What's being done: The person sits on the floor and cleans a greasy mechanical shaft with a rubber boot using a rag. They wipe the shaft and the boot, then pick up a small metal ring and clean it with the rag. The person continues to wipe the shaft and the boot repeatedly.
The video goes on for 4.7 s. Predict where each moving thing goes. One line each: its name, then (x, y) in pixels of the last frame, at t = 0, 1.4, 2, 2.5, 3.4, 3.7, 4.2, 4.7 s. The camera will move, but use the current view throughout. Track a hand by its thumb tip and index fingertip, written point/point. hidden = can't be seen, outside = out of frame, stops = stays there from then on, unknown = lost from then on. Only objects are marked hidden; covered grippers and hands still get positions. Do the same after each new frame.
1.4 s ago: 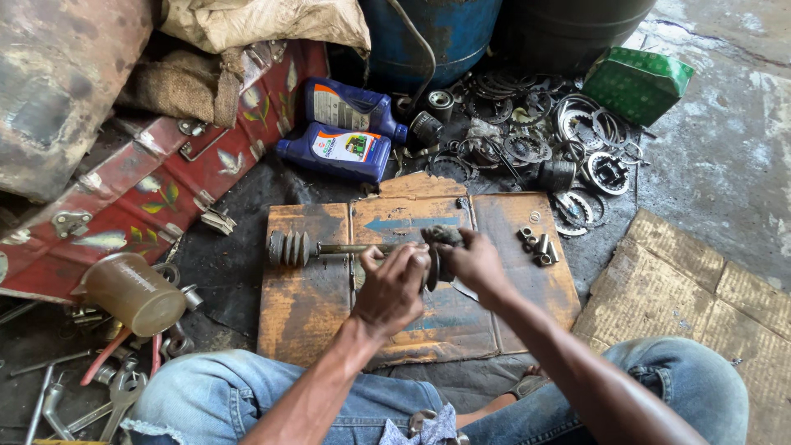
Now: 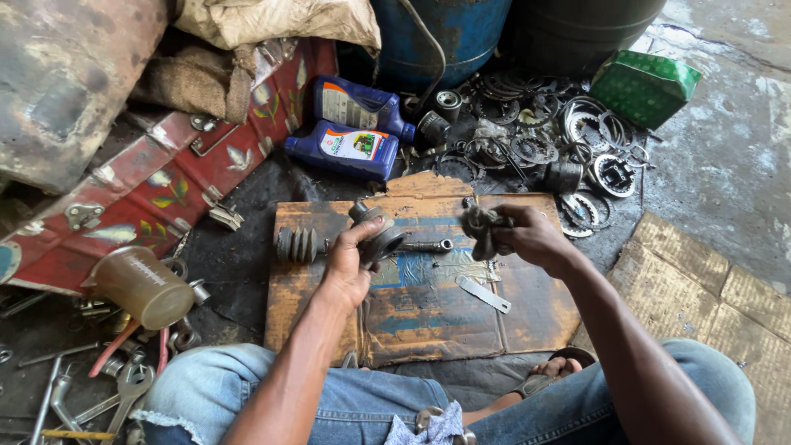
dark greasy rag: (480, 230) (461, 207) (459, 215) (468, 206) stops
round metal cup housing: (377, 237) (371, 229) (378, 229) (420, 246) (425, 248) (427, 250) (421, 249) (415, 249)
left hand: (379, 221)/(380, 221) (360, 213)/(369, 219) (351, 206)/(386, 224) (398, 225)/(422, 243) (432, 271)/(433, 218) (435, 275)/(436, 224) (433, 275)/(433, 230) (436, 274)/(429, 233)
right hand: (491, 232)/(483, 218) (485, 207)/(482, 188) (487, 238)/(460, 216) (413, 282)/(430, 202) (436, 289)/(432, 217) (442, 281)/(438, 226) (442, 282)/(442, 227) (438, 280)/(431, 234)

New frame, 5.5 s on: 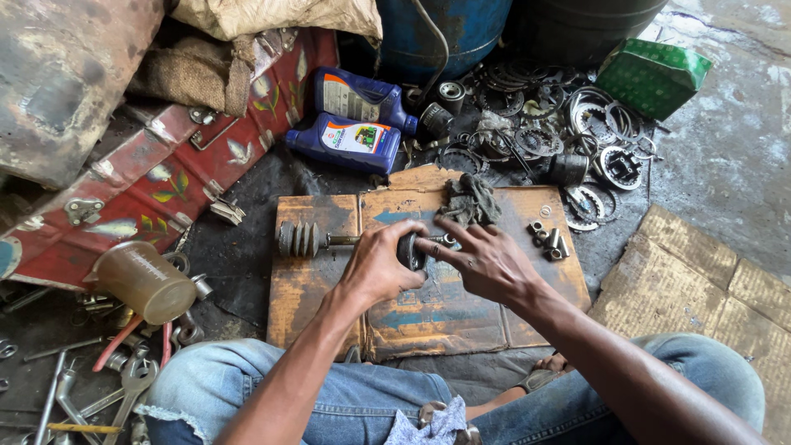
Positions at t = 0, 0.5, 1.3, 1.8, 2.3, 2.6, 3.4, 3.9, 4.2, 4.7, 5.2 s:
dark greasy rag: (470, 201) (470, 201) (470, 201) (470, 201) (470, 201) (454, 206) (454, 211) (461, 209) (458, 212) (462, 212) (454, 203)
round metal cup housing: (412, 251) (407, 248) (411, 250) (412, 242) (408, 240) (407, 230) (380, 209) (376, 209) (384, 217) (406, 229) (372, 214)
left hand: (418, 275)/(424, 232) (416, 269)/(424, 226) (406, 266)/(427, 230) (418, 256)/(418, 216) (432, 261)/(403, 227) (436, 246)/(406, 213) (409, 217)/(378, 192) (406, 218)/(378, 193) (414, 225)/(385, 197) (430, 259)/(405, 198) (391, 234)/(363, 190)
right hand: (467, 256)/(416, 240) (453, 269)/(417, 234) (442, 302)/(414, 266) (440, 285)/(417, 251) (449, 270)/(427, 227) (463, 226)/(447, 191) (472, 219)/(483, 227) (473, 238)/(501, 225) (484, 235)/(498, 244) (477, 234)/(477, 201) (446, 260)/(437, 222)

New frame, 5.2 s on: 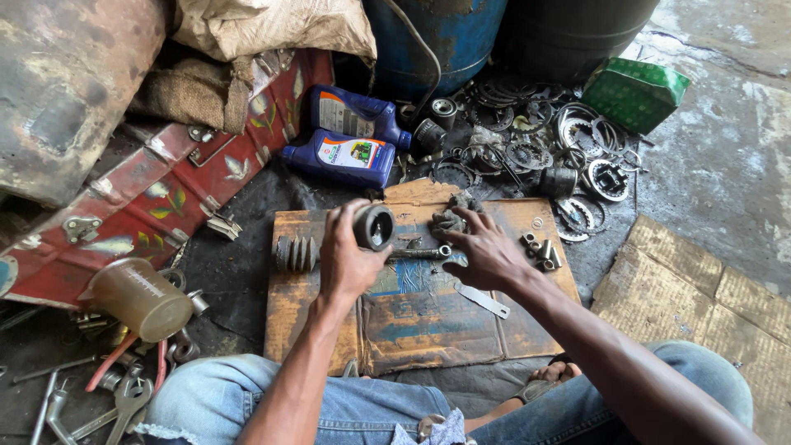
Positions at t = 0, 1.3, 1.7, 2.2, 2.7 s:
dark greasy rag: (454, 216) (475, 227) (456, 228) stops
round metal cup housing: (373, 227) (363, 223) (376, 236) (387, 238) (393, 241)
left hand: (392, 247)/(364, 204) (383, 244)/(352, 202) (395, 260)/(371, 214) (403, 259)/(380, 214) (410, 264)/(385, 219)
right hand: (446, 271)/(436, 234) (405, 238)/(444, 195) (461, 253)/(469, 221) (479, 247)/(485, 245) (458, 261)/(461, 229)

